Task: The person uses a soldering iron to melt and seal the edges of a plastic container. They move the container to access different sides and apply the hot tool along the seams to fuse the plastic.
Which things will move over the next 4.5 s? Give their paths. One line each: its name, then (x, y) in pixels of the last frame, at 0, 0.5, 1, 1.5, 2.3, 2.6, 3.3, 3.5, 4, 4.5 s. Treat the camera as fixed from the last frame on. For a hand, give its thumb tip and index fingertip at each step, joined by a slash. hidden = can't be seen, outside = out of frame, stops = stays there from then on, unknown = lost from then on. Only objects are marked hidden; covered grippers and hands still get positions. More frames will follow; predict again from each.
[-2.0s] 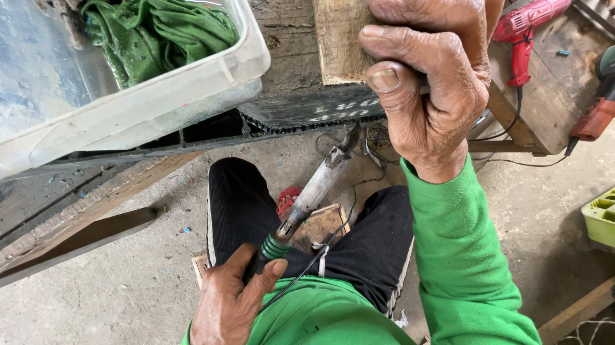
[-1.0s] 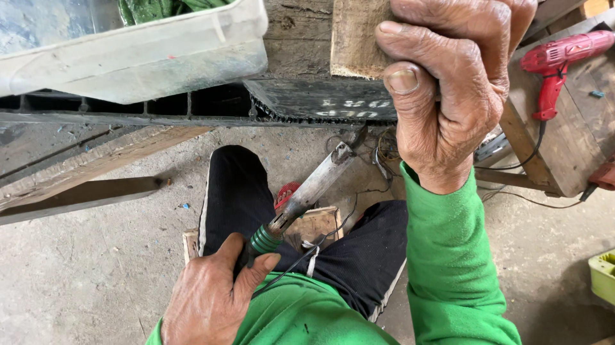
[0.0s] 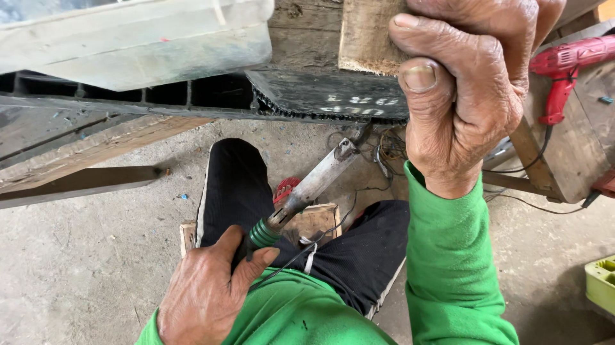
left hand: (274, 246)/(241, 255) (275, 243)/(241, 255) (269, 242)/(236, 249) (265, 242)/(239, 247) (262, 241)/(237, 246) (262, 242)/(232, 243) (274, 246)/(238, 254) (277, 246)/(240, 253) (278, 245)/(240, 254) (272, 242)/(237, 250)
right hand: (398, 73)/(402, 34) (395, 74)/(398, 32) (392, 70)/(400, 37) (403, 52)/(406, 35) (403, 52)/(407, 25) (397, 59)/(403, 30) (401, 50)/(395, 26) (406, 49)/(396, 27) (405, 51)/(398, 29) (401, 59)/(396, 34)

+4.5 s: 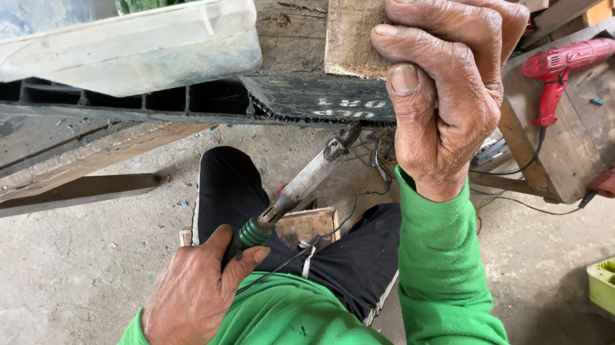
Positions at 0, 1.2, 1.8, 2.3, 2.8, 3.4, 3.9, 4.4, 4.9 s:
left hand: (267, 245)/(231, 253) (263, 250)/(239, 261) (260, 252)/(229, 258) (269, 258)/(233, 258) (268, 257)/(230, 262) (269, 251)/(229, 255) (264, 247)/(226, 250) (265, 249)/(236, 259) (258, 251)/(232, 258)
right hand: (387, 62)/(383, 38) (390, 57)/(382, 35) (391, 61)/(384, 39) (387, 65)/(383, 39) (389, 66)/(382, 35) (391, 60)/(383, 33) (402, 72)/(396, 43) (397, 65)/(388, 48) (399, 66)/(392, 48)

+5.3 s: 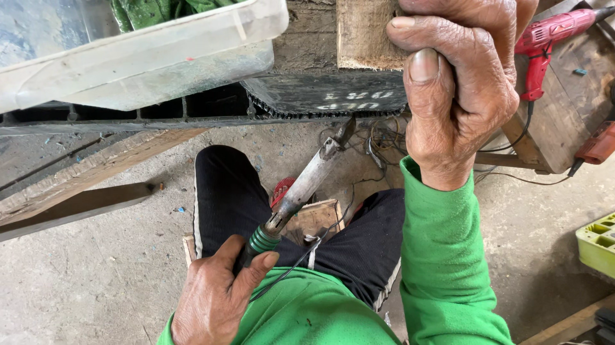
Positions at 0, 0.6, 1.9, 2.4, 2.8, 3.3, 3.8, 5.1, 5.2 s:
left hand: (274, 249)/(249, 259) (282, 253)/(246, 262) (285, 255)/(247, 261) (286, 254)/(248, 263) (285, 252)/(247, 260) (283, 251)/(245, 259) (275, 249)/(247, 253) (268, 252)/(243, 255) (269, 253)/(242, 259)
right hand: (412, 48)/(399, 33) (411, 55)/(398, 32) (404, 67)/(392, 35) (405, 69)/(393, 37) (404, 66)/(394, 36) (403, 67)/(392, 33) (406, 67)/(395, 44) (409, 61)/(402, 42) (410, 66)/(402, 47)

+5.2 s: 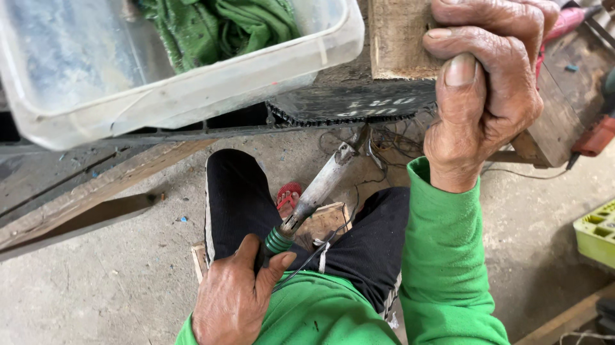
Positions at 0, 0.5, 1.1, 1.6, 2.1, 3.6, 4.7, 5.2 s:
soldering iron with green grip: (305, 207) (307, 206) (306, 207) (306, 207) (309, 201) (363, 206) (463, 186) (444, 182)
black plastic pallet container: (332, 84) (332, 84) (332, 84) (332, 84) (332, 84) (332, 84) (102, 34) (63, 13)
left hand: (289, 251)/(260, 258) (298, 254)/(265, 267) (302, 256)/(270, 274) (303, 254)/(271, 274) (303, 249)/(272, 267) (332, 276)/(323, 235) outside outside
right hand: (445, 59)/(431, 42) (432, 57)/(417, 39) (425, 58)/(411, 40) (428, 56)/(414, 37) (433, 57)/(417, 36) (330, 264)/(330, 226) (419, 216)/(415, 203) (396, 233)/(395, 222)

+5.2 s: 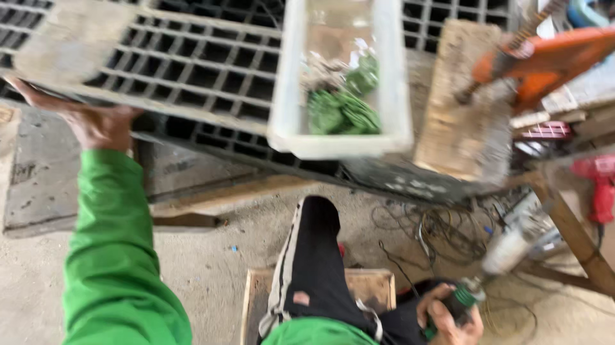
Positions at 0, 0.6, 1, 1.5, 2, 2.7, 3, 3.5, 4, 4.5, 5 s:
soldering iron with green grip: (492, 266) (464, 248) (447, 265) (452, 260) (450, 253) (464, 247) (457, 252) (462, 244) (474, 251) (484, 254) (488, 255)
black plastic pallet container: (231, 81) (357, 103) stops
left hand: (98, 78)/(1, 70) (455, 192)/(456, 172) unknown
right hand: (436, 304)/(436, 293) (442, 290)/(444, 276) (457, 315)/(459, 282) (468, 312)/(473, 279) (468, 307)/(472, 272) (482, 302)/(485, 260) (471, 306)/(476, 265) (474, 300)/(485, 262) (496, 307)/(501, 267) (506, 321)/(502, 282) (519, 321)/(510, 277)

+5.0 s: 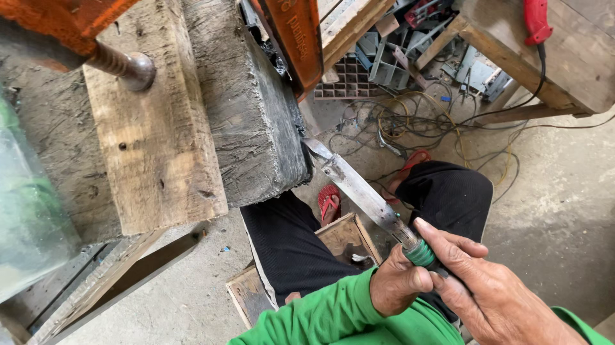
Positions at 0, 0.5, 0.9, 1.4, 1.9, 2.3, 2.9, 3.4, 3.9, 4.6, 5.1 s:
soldering iron with green grip: (387, 218) (386, 215) (387, 214) (383, 231) (386, 235) (386, 230) (387, 233) (401, 215) (402, 217) (390, 223) (393, 225)
left hand: (422, 277)/(465, 253) (424, 274)/(458, 249) (372, 241)/(388, 236) (343, 248)/(337, 235) (389, 264)/(384, 259) (430, 308)/(441, 259) (424, 309)/(458, 272) (441, 292)/(459, 269) (412, 282)/(397, 270) (276, 217)/(221, 208) (295, 203)/(252, 175)
right hand: (442, 277)/(426, 223) (439, 273)/(423, 220) (436, 266)/(423, 217) (429, 276)/(402, 244) (429, 288)/(414, 242) (437, 292)/(424, 238) (439, 300)/(424, 246) (459, 278)/(449, 223) (455, 280)/(445, 223) (444, 291)/(434, 234) (440, 289)/(430, 231)

